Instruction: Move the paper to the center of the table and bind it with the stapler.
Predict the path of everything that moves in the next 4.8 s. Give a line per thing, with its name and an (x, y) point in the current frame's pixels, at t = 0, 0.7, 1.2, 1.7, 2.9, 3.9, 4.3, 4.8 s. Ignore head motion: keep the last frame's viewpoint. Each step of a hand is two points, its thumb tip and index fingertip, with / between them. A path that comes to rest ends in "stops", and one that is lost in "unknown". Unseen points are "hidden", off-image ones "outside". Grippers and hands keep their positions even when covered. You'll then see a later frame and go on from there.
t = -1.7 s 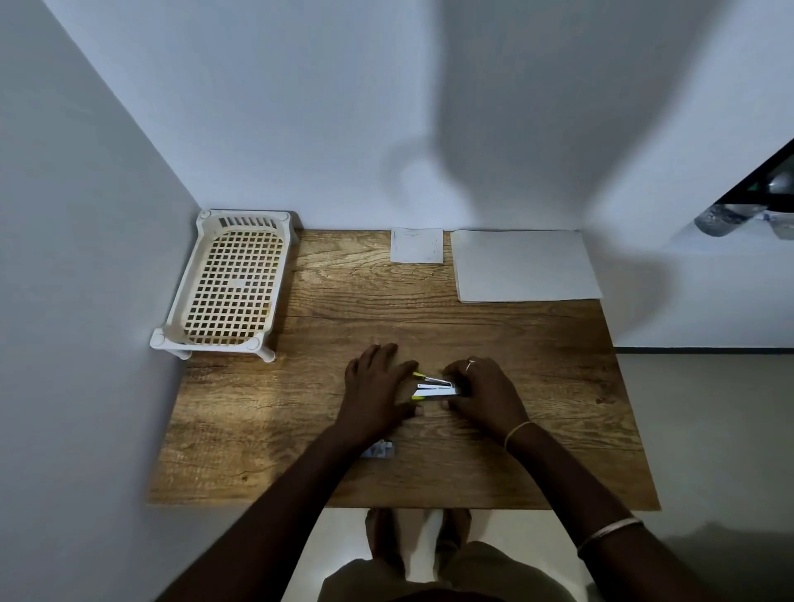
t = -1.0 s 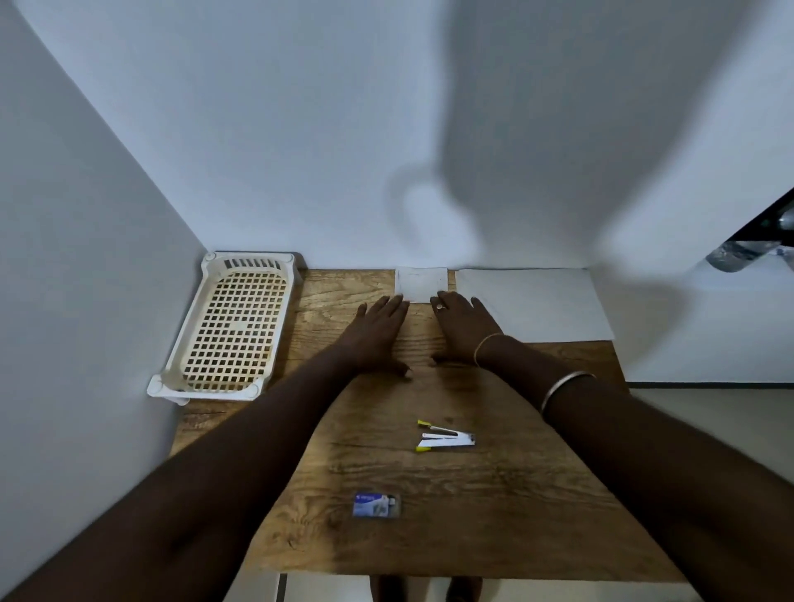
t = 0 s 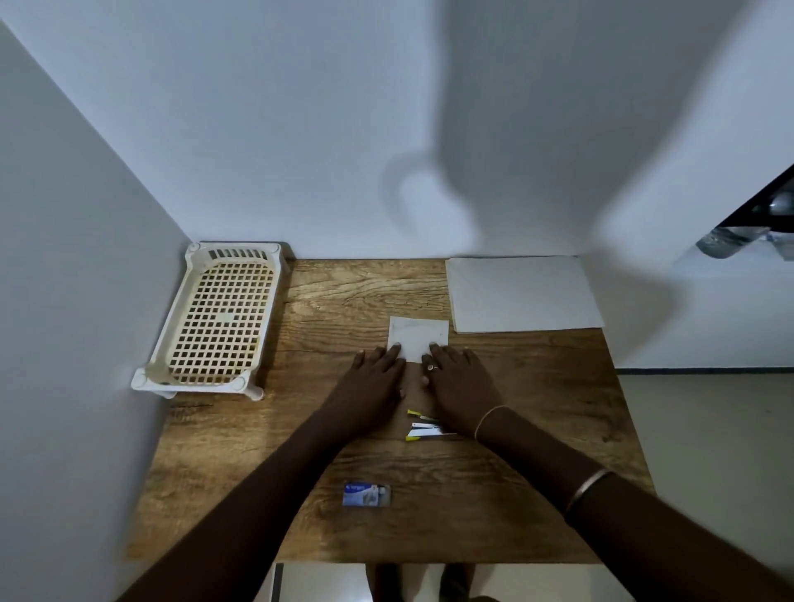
small white square paper: (418, 339) (419, 364) (417, 367) (403, 344) (385, 326) (400, 341) (400, 341) (400, 356)
white and yellow stapler: (427, 428) (427, 428) (427, 428) (427, 428) (405, 386) (409, 385) (409, 388) (408, 401)
left hand: (401, 390)/(403, 354) (378, 379)/(373, 359) (396, 381)/(389, 371) (391, 360)/(387, 353) (380, 347)/(374, 339) (393, 351)/(394, 350) (405, 354)/(394, 349) (406, 369)/(392, 364)
right hand: (427, 380)/(426, 355) (460, 378)/(459, 375) (436, 385)/(441, 387) (435, 360)/(434, 362) (403, 377)/(396, 382) (403, 376)/(399, 379) (404, 374)/(401, 376) (401, 389)/(401, 390)

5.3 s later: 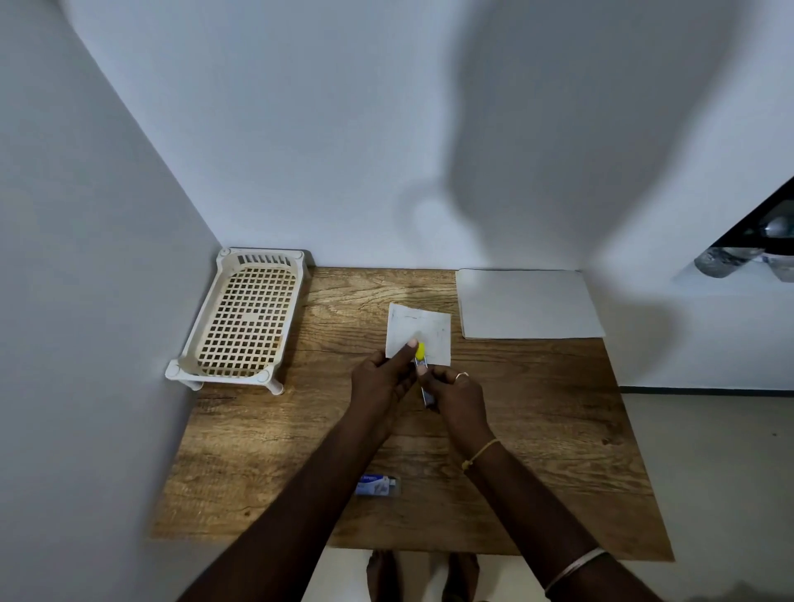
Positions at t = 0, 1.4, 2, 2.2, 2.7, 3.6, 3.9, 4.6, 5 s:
small white square paper: (418, 333) (411, 330) (408, 336) (413, 336) (420, 334) (421, 367) (421, 370) (420, 367) (423, 359)
white and yellow stapler: (424, 372) (443, 425) stops
left hand: (415, 345)/(414, 345) (400, 342)/(398, 341) (398, 347)/(396, 349) (402, 347)/(401, 349) (396, 349)/(393, 349) (398, 380)/(390, 377) (399, 387)/(392, 380) (408, 418)/(410, 384) (410, 402)/(410, 371)
right hand: (418, 364)/(417, 365) (443, 435)/(443, 410) (442, 409)/(452, 377) (439, 351)/(453, 344) (441, 348)/(450, 344) (443, 379)/(454, 378) (440, 380)/(455, 379) (433, 404)/(436, 382) (429, 395)/(436, 375)

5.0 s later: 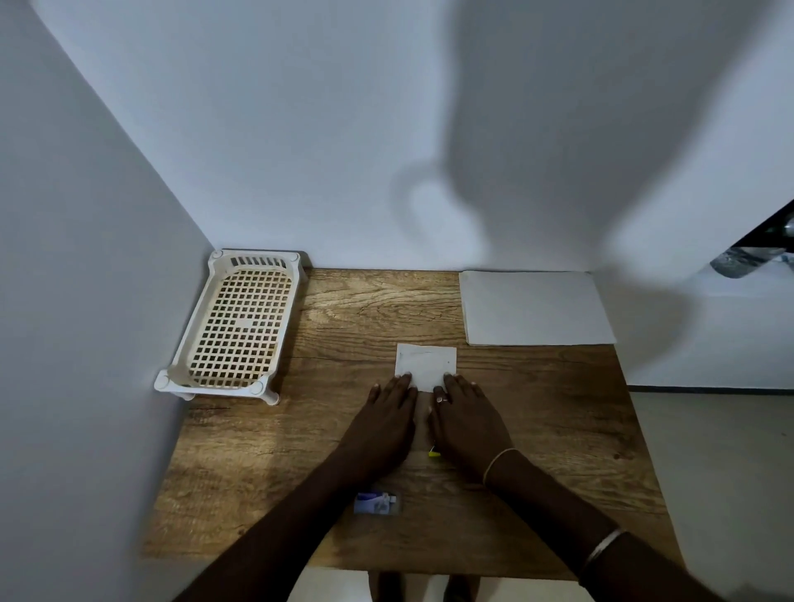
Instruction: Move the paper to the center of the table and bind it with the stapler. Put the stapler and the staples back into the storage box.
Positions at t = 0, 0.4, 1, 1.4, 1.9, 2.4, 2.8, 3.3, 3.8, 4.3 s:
small white square paper: (426, 367) (425, 322) (429, 286) stops
white and yellow stapler: (434, 452) (434, 452) (434, 452) (434, 452) (434, 452) (434, 452) (449, 445) (437, 451) (402, 454) (407, 454)
left hand: (412, 414)/(411, 380) (410, 363)/(411, 333) (418, 323)/(415, 297) (420, 323)/(417, 294) (418, 362)/(422, 335) (439, 458)/(428, 409) (440, 465)/(434, 419) (427, 467)/(424, 424) (387, 474)/(387, 429) (368, 511)/(366, 461)
right hand: (432, 407)/(439, 385) (435, 353)/(438, 337) (442, 312)/(444, 301) (441, 313)/(444, 301) (455, 354)/(456, 338) (463, 439)/(463, 410) (466, 461)/(463, 422) (455, 461)/(450, 427) (419, 464)/(414, 432) (415, 514)/(412, 489)

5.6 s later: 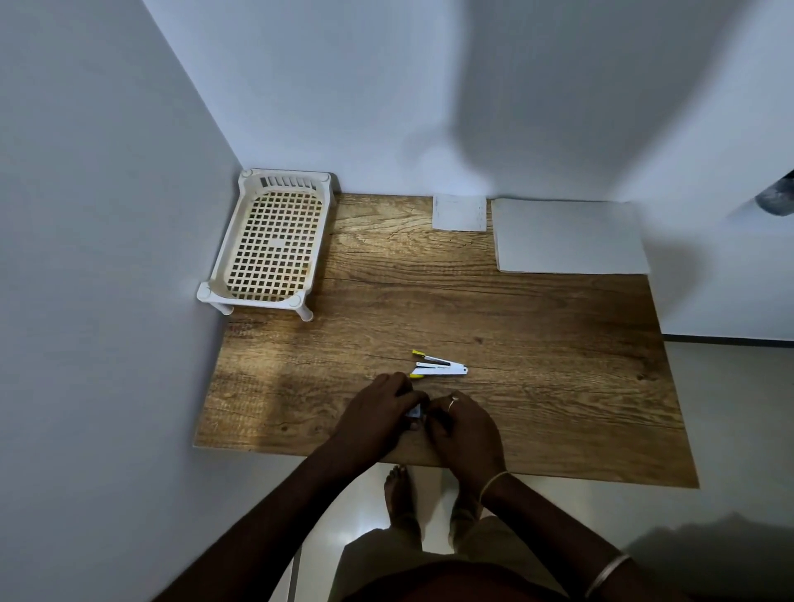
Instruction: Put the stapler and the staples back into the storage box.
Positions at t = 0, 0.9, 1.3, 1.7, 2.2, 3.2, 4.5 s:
left hand: (416, 422)/(424, 396) (413, 421)/(423, 401) (410, 427)/(425, 386) (412, 424)/(423, 385) (412, 425)/(424, 387) (397, 428)/(398, 391) (421, 380)/(431, 336)
right hand: (431, 414)/(426, 412) (432, 414)/(428, 411) (432, 410)/(431, 404) (432, 411)/(426, 400) (426, 411)/(423, 401) (432, 419)/(426, 415) (456, 378)/(449, 344)

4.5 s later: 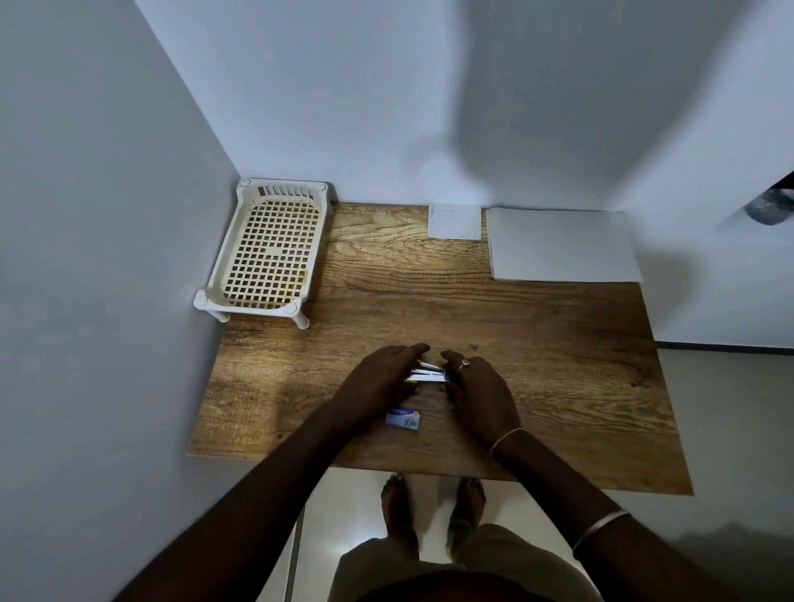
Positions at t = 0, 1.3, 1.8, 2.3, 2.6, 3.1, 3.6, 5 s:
white and yellow stapler: (428, 374) (402, 419) (402, 416) (390, 377) (346, 297) (272, 240) (276, 249) (283, 211)
small blue staple box: (402, 420) hidden hidden hidden hidden (274, 251) (277, 260) (279, 255)
left hand: (416, 387)/(426, 343) (394, 426)/(403, 376) (391, 425)/(402, 372) (382, 384)/(391, 339) (338, 307)/(346, 262) (261, 257)/(273, 219) (264, 260)/(275, 229) (274, 221)/(283, 207)
right hand: (451, 386)/(445, 351) (416, 425)/(411, 386) (419, 419)/(410, 385) (403, 385)/(397, 362) (359, 303)/(356, 285) (283, 248)/(281, 227) (282, 250)/(284, 235) (297, 211)/(297, 209)

